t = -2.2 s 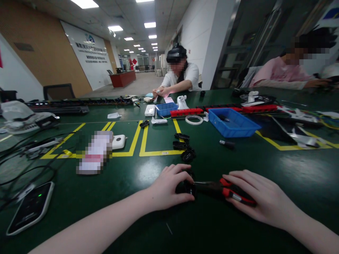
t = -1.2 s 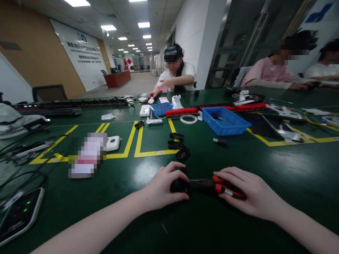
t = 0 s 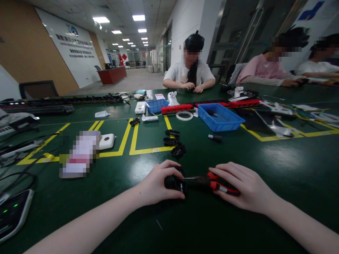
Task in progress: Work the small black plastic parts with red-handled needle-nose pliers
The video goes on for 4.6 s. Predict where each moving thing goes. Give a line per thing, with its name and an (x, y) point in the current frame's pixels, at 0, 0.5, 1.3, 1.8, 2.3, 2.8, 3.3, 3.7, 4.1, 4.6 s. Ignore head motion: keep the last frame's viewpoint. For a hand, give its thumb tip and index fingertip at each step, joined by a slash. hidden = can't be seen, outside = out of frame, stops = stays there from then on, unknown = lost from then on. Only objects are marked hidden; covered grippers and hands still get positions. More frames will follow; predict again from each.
red-handled needle-nose pliers: (212, 182) (214, 182) (212, 181) (214, 180) (220, 175) (215, 178) (217, 174) (215, 178) (215, 179) (214, 183)
small black plastic part: (174, 181) (175, 181) (174, 181) (175, 181) (175, 178) (175, 178) (175, 178) (176, 178) (180, 177) (179, 183)
left hand: (184, 198)/(184, 181) (185, 199)/(184, 181) (184, 197)/(185, 180) (182, 195)/(183, 180) (190, 198)/(200, 179) unknown
right hand: (218, 186)/(209, 170) (218, 186)/(210, 170) (217, 185)/(208, 170) (219, 183)/(211, 165) (223, 178)/(217, 161) (221, 181)/(214, 163) (221, 178)/(217, 158) (219, 180)/(213, 162) (220, 183)/(211, 165) (219, 186)/(210, 170)

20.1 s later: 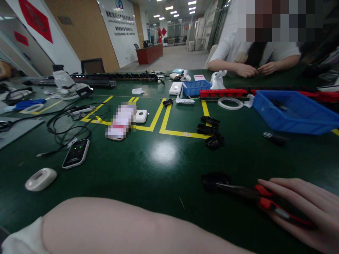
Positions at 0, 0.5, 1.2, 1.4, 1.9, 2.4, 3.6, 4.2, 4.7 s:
red-handled needle-nose pliers: (263, 198) (263, 199) (266, 196) (264, 195) (262, 197) (264, 196) (262, 195) (263, 192) (245, 222)
small black plastic part: (216, 181) (216, 181) (206, 179) (206, 179) (206, 178) (206, 178) (207, 177) (206, 176) (211, 177)
right hand: (273, 201)/(259, 181) (272, 204)/(257, 184) (271, 202)/(262, 177) (269, 201)/(260, 177) (266, 200)/(258, 182) (267, 199)/(259, 178) (267, 199)/(256, 180) (268, 196)/(260, 180) (256, 229)/(244, 200)

